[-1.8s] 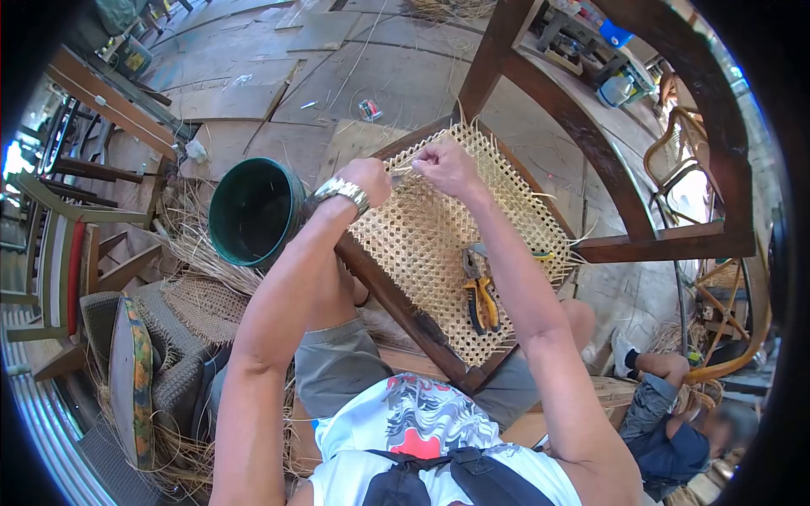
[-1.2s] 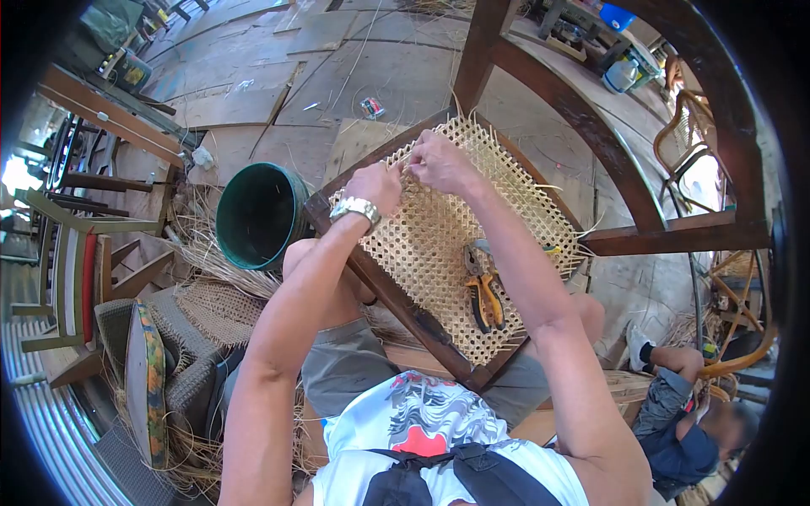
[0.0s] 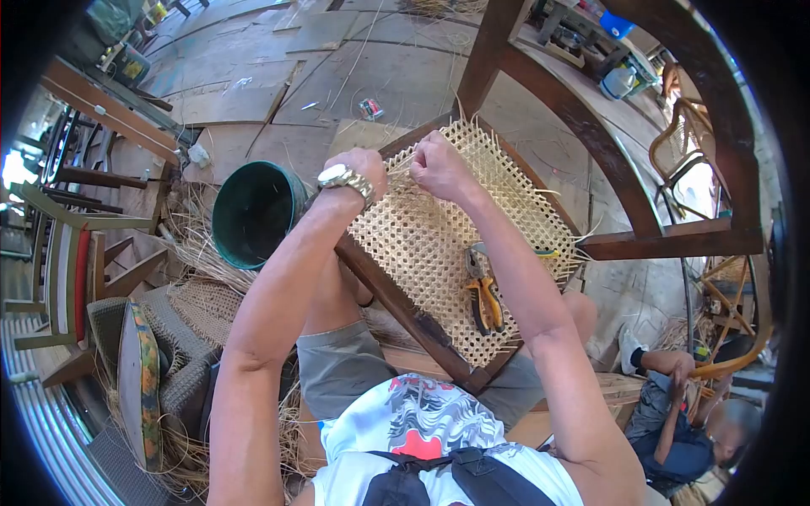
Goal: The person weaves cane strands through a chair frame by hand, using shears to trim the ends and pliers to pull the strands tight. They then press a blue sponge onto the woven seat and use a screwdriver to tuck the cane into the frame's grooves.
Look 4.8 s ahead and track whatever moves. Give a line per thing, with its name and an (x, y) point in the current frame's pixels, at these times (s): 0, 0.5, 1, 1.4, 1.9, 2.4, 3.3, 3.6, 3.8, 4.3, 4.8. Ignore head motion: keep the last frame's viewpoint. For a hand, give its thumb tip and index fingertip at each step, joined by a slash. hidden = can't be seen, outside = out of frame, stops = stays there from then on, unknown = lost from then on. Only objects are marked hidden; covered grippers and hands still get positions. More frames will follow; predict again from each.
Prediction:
small metal blade: hidden hidden hidden hidden hidden (379, 169) (353, 164) (319, 177) (348, 170) (353, 172) (357, 174)
thin cane strand: (400, 171) (403, 170) hidden hidden hidden (385, 172) (379, 168) (361, 169) (373, 164) (387, 165) (387, 165)
left hand: (378, 171)/(367, 173) (388, 179)/(376, 178) (390, 178)/(376, 182) (380, 182)/(377, 184) (381, 184)/(376, 184) (392, 168)/(375, 189) (358, 159)/(354, 181) (320, 176)/(322, 189) (341, 169)/(337, 179) (363, 166)/(359, 166) (368, 181)/(366, 182)
right hand: (416, 162)/(420, 166) (413, 167)/(418, 157) (420, 165)/(418, 156) (418, 170)/(418, 162) (423, 161)/(426, 160) (402, 173)/(410, 170) (412, 165)/(400, 162) (383, 175)/(381, 165) (381, 160)/(383, 159) (393, 159)/(400, 158) (401, 160)/(400, 156)

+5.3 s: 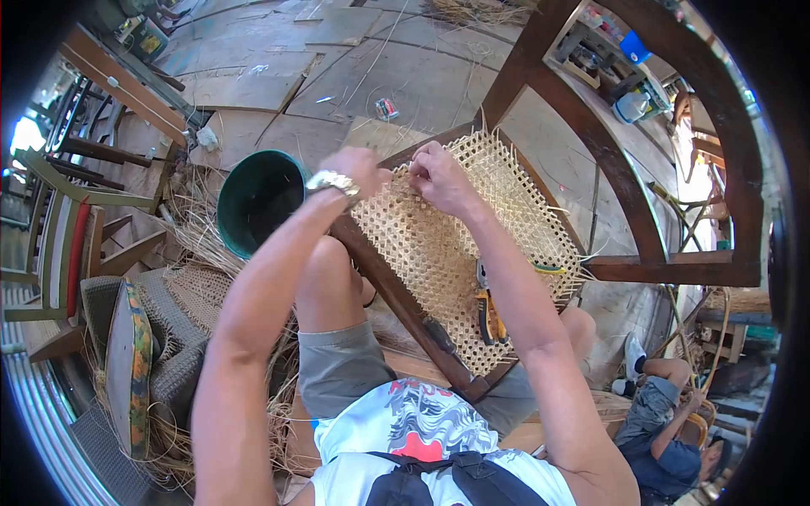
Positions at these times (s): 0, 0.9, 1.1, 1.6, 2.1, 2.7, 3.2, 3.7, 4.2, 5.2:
small metal blade: (381, 176) (366, 162) (368, 169) hidden hidden hidden (370, 172) hidden hidden hidden
thin cane strand: (405, 172) (378, 172) (381, 175) (388, 172) (395, 168) (389, 169) (388, 174) (396, 172) (397, 172) (386, 175)
left hand: (387, 173)/(367, 173) (359, 165)/(349, 172) (367, 176)/(363, 173) (377, 165)/(374, 165) (376, 163)/(374, 164) (378, 169)/(375, 166) (376, 177)/(370, 174) (376, 170)/(372, 169) (382, 165)/(369, 159) (374, 178)/(365, 175)
right hand: (414, 177)/(416, 169) (387, 170)/(387, 167) (392, 169)/(394, 167) (403, 165)/(413, 160) (402, 168)/(413, 164) (404, 165)/(408, 161) (399, 168)/(410, 165) stops

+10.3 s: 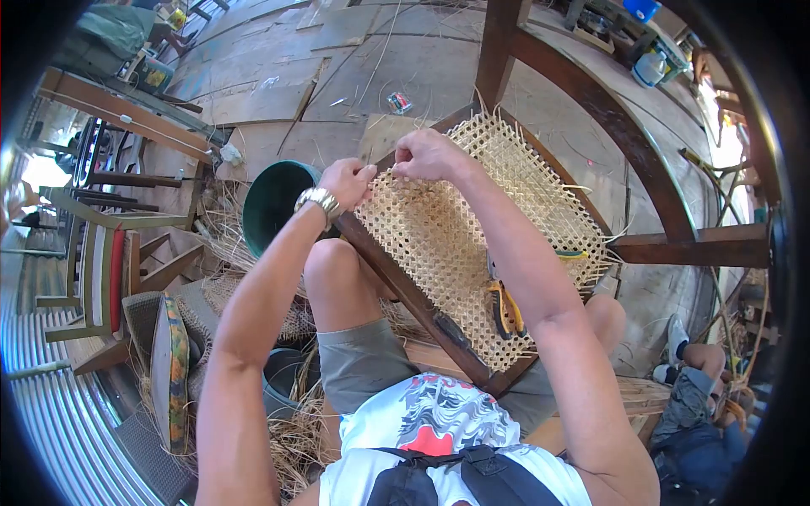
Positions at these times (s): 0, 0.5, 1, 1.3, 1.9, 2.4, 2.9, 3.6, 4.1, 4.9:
green and yellow pruning shears: (568, 254) (568, 254) (568, 254) (568, 254) (568, 254) (535, 277) (564, 262) (405, 187) (412, 188) (438, 242)
small metal blade: (367, 171) (379, 171) (369, 161) (374, 172) (362, 161) (357, 145) (342, 167) (352, 167) (331, 163) (367, 161)
thin cane strand: (385, 173) (390, 172) (397, 150) (386, 171) hidden hidden (379, 171) (373, 178) (375, 172) (379, 164)
left hand: (378, 172)/(368, 184) (385, 177)/(378, 175) (372, 164)/(362, 168) (379, 172)/(373, 176) (385, 167)/(368, 180) (386, 162)/(365, 172) (369, 166)/(364, 174) (366, 170)/(366, 180) (335, 161)/(330, 168) (373, 170)/(374, 169)
right hand: (402, 173)/(400, 165) (402, 171)/(402, 164) (419, 140)/(421, 137) (386, 159)/(400, 135) (521, 215)/(538, 194) (528, 298)/(556, 248) (563, 281)/(568, 241) (393, 190)/(408, 199) (403, 207)/(415, 198) (383, 177)/(383, 169)

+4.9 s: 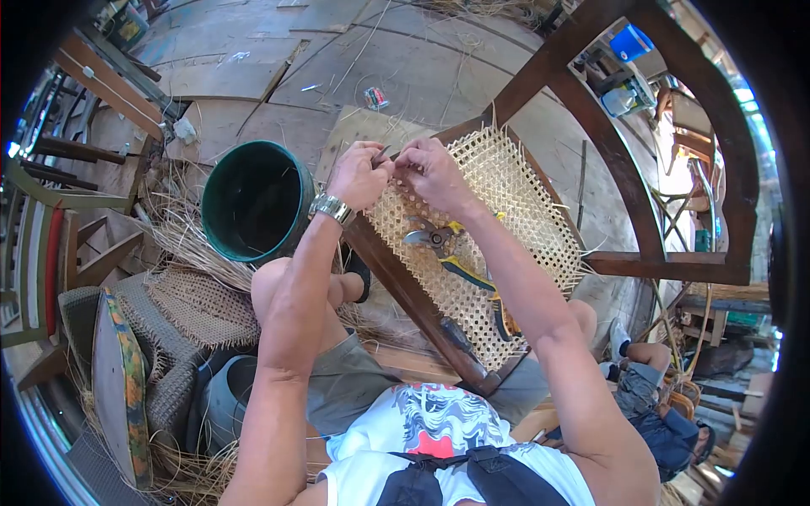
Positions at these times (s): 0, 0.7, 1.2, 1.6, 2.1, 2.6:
small metal blade: (380, 154) (365, 152) (360, 153) (358, 156) (361, 158) (361, 163)
left hand: (387, 165)/(384, 164) (376, 154)/(365, 160) (371, 159)/(359, 161) (370, 164)/(358, 169) stops

